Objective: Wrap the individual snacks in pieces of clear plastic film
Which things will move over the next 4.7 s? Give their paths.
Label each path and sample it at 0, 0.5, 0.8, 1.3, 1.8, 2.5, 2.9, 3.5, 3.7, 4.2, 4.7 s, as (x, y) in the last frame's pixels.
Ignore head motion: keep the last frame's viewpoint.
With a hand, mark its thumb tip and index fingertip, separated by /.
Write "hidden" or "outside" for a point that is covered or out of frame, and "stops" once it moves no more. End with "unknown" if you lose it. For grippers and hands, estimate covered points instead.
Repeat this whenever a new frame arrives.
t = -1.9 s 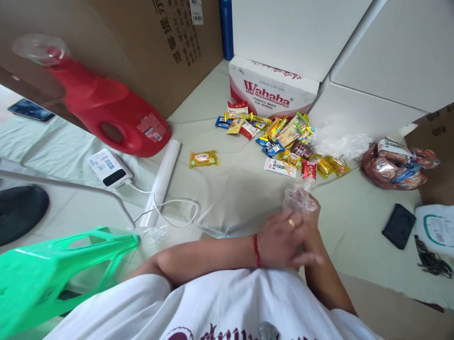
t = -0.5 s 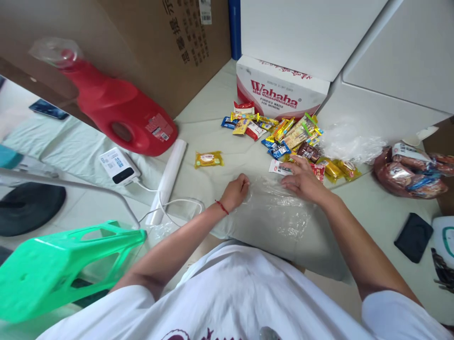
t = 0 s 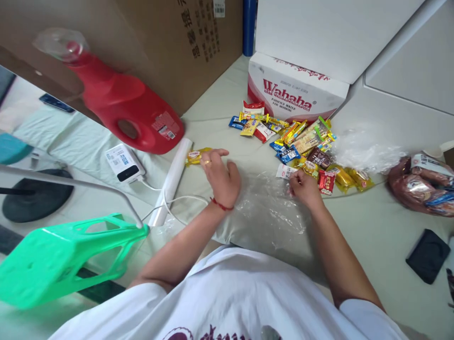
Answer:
clear plastic film sheet: (270, 208) (286, 208) (284, 209) (288, 207) (283, 206) (281, 217) (278, 216) stops
green-edged cracker packet: (312, 136) (312, 136) (308, 136) (311, 138) (320, 137) (282, 203) (285, 210) (287, 207) (294, 206) stops
left hand: (233, 167)/(236, 159) (265, 198)/(269, 182) (262, 189)/(269, 179) (263, 200)/(270, 191) (264, 200)/(270, 191) (261, 200)/(269, 189) (258, 201)/(267, 188) (256, 201)/(263, 187) unknown
right hand: (290, 178)/(290, 182) (320, 171)/(322, 175) (312, 141)/(309, 140) (311, 134)/(310, 133) (321, 145)/(319, 134) (283, 205)/(277, 190) (287, 219)/(279, 201) (292, 216)/(286, 199) (300, 215)/(295, 197) (297, 215)/(296, 200) (299, 213)/(301, 200)

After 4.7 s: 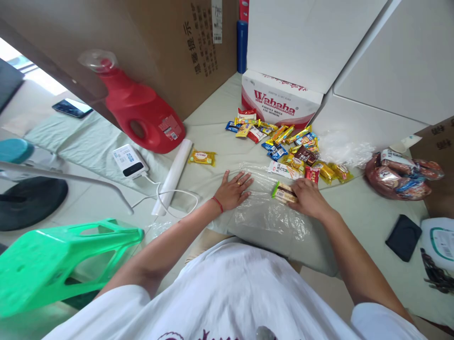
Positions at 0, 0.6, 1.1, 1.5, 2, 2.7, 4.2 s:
clear plastic film sheet: (270, 206) (271, 204) (267, 199) (269, 191) (271, 185) (273, 191) (281, 194)
green-edged cracker packet: (286, 195) (301, 188) (272, 195) (272, 195) (272, 195) (267, 192) (278, 193)
left hand: (250, 193)/(256, 180) (250, 193)/(256, 180) (242, 235)/(246, 221) (238, 203)/(239, 206) (240, 173)/(246, 169) (264, 200)/(269, 197) (275, 192)/(268, 188)
right hand: (289, 202)/(291, 191) (297, 198)/(298, 186) (287, 225)/(285, 212) (298, 210)/(299, 214) (286, 168)/(286, 167) (276, 198)/(269, 198) (294, 201)/(292, 202)

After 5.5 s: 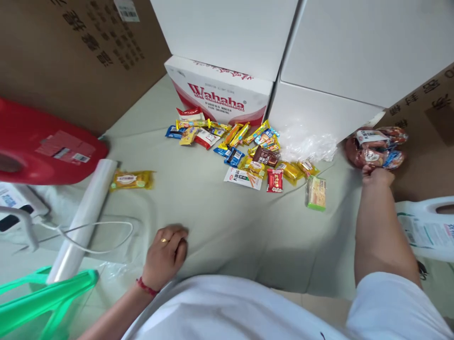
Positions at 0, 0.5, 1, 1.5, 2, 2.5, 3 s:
reddish bag of packaged snacks: (376, 149) (374, 135) (367, 138) stops
clear plastic film sheet: hidden hidden (306, 149) (228, 195) (221, 228) (215, 217) (222, 221)
left hand: (183, 239)/(189, 236) (183, 238)/(188, 236) (182, 240)/(190, 237) (197, 226)/(203, 217) (204, 219)/(209, 216) (213, 217)/(211, 222) (206, 213)/(207, 217)
right hand: (385, 148)/(379, 146) (375, 124)/(364, 131) (302, 156)/(301, 151) (235, 212)/(241, 210) (252, 217)/(250, 216) (214, 221)/(222, 219) (244, 218)/(248, 215)

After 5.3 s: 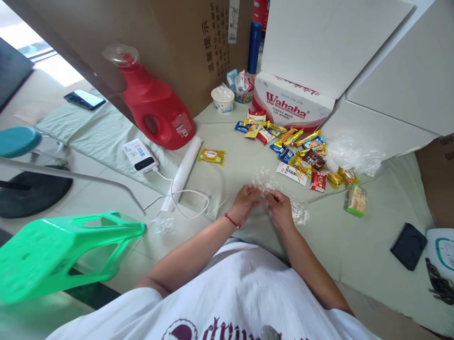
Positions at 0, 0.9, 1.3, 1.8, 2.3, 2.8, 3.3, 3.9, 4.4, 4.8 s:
clear plastic film sheet: (277, 192) (275, 196) (285, 197) (282, 195) (285, 208) (281, 214) (281, 210) (277, 205) (277, 200) (273, 196)
left hand: (262, 185)/(257, 188) (250, 164)/(251, 162) (270, 203)/(262, 206) (261, 206)/(259, 184) (247, 213)/(256, 185) (244, 215)/(255, 185) (243, 214)/(256, 185) (240, 210)/(248, 182) (262, 180)/(264, 179) (254, 176)/(254, 168)
right hand: (264, 191)/(263, 196) (298, 180)/(297, 186) (303, 176)/(302, 180) (303, 196)/(308, 185) (317, 237)/(311, 232) (282, 175)/(280, 178) (277, 174)/(276, 177) (255, 194)/(254, 186) (247, 197)/(239, 183) (252, 216)/(236, 212)

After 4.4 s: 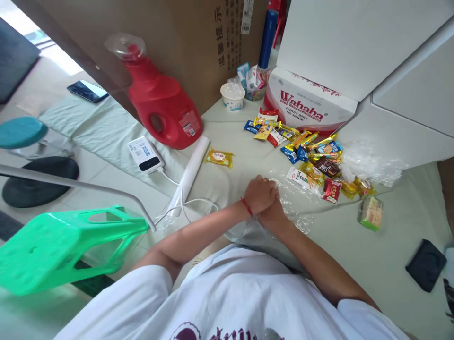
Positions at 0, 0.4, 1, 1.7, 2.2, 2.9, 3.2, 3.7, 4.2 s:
clear plastic film sheet: (285, 206) (281, 201) (270, 214) stops
clear plastic tub: (255, 90) (255, 90) (254, 82) (254, 85) (240, 115) (316, 131) outside (421, 188) (421, 188)
white paper cup: (233, 96) (233, 96) (233, 96) (233, 96) (210, 108) (218, 112) stops
bunch of pink and blue snack packets: (252, 77) (252, 77) (253, 74) (255, 79) (244, 109) (285, 138) (283, 142) stops
left hand: (272, 187)/(273, 185) (265, 182)/(264, 172) (262, 192)/(262, 174) (262, 191)/(262, 175) stops
right hand: (255, 203)/(248, 188) (260, 225)/(244, 219) (250, 88)/(250, 85) (252, 92)/(250, 90) (246, 120)/(243, 119) (327, 159)/(336, 157) (452, 206)/(451, 202) (359, 160)/(352, 153) (335, 153)/(330, 150)

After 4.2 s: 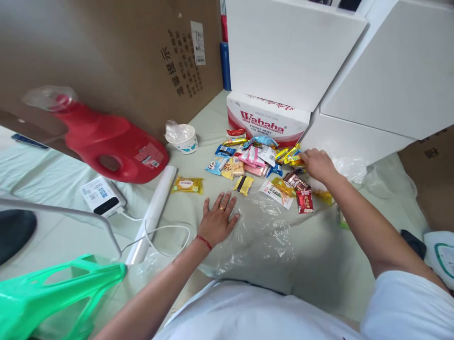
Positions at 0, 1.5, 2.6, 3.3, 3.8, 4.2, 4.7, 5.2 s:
clear plastic film sheet: (257, 232) (257, 232) (245, 214) (253, 221) (250, 219) (246, 223) (244, 228) (245, 227)
bunch of yellow snack sticks: (289, 154) (241, 221) (246, 225) (249, 227) (243, 226) (241, 228) (236, 233) (239, 231)
left hand: (236, 214)/(236, 198) (219, 224)/(219, 204) (205, 206)/(207, 198) (240, 227)/(242, 218) (229, 226)/(225, 193) (207, 226)/(216, 222) (216, 229)/(222, 230) (211, 238)/(208, 232)
right hand: (302, 160)/(298, 158) (250, 237)/(244, 216) (269, 201)/(269, 198) (252, 209)/(249, 211) (250, 248)/(237, 253) (248, 244)/(237, 236) (248, 242)/(240, 226) (241, 251)/(231, 240)

